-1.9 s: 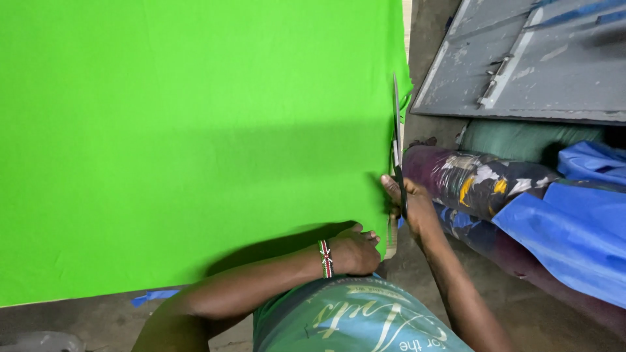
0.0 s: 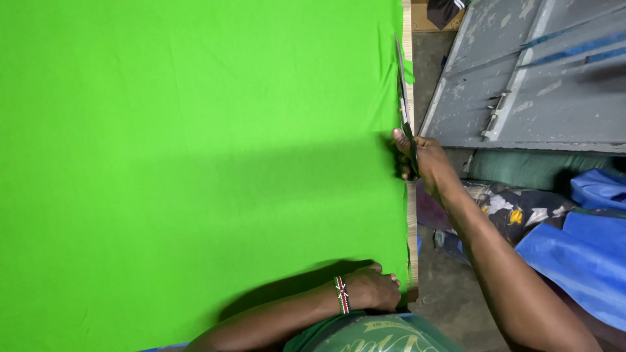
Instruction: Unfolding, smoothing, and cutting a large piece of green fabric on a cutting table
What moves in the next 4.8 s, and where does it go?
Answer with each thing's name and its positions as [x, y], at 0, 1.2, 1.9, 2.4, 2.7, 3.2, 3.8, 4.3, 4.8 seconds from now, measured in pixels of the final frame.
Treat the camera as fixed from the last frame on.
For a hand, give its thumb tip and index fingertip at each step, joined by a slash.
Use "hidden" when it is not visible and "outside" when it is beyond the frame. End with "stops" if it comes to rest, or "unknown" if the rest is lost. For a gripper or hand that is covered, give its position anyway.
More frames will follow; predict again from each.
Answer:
large black-handled scissors: [405, 112] [412, 72] [407, 49] [405, 29] [409, 12] [425, 48] [445, 284] [442, 299] [459, 304]
left hand: [382, 273]/[383, 277] [391, 277]/[388, 279] [392, 286]/[389, 288] [394, 297]/[393, 296] [396, 294]/[392, 294] [391, 285]/[388, 288] [410, 304]/[407, 291] [428, 274]/[429, 233] [428, 256]/[419, 222]
right hand: [398, 131]/[396, 150] [402, 85]/[405, 115] [391, 67]/[401, 85] [386, 50]/[403, 66] [399, 20]/[402, 50] [410, 73]/[407, 89] [426, 294]/[431, 313] [423, 309]/[423, 325] [442, 309]/[443, 330]

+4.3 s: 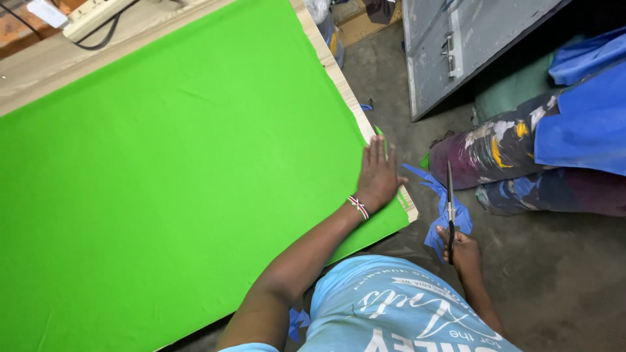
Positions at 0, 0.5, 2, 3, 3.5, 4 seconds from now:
large black-handled scissors: [451, 212] [469, 210] [473, 119] outside outside outside
left hand: [407, 181]/[391, 147] [397, 164]/[375, 140] [381, 183]/[350, 178] [381, 186]/[351, 188] [386, 211]/[397, 239] [389, 207]/[398, 229]
right hand: [438, 228]/[447, 245] [456, 221]/[467, 241] [475, 136]/[491, 142] outside outside outside

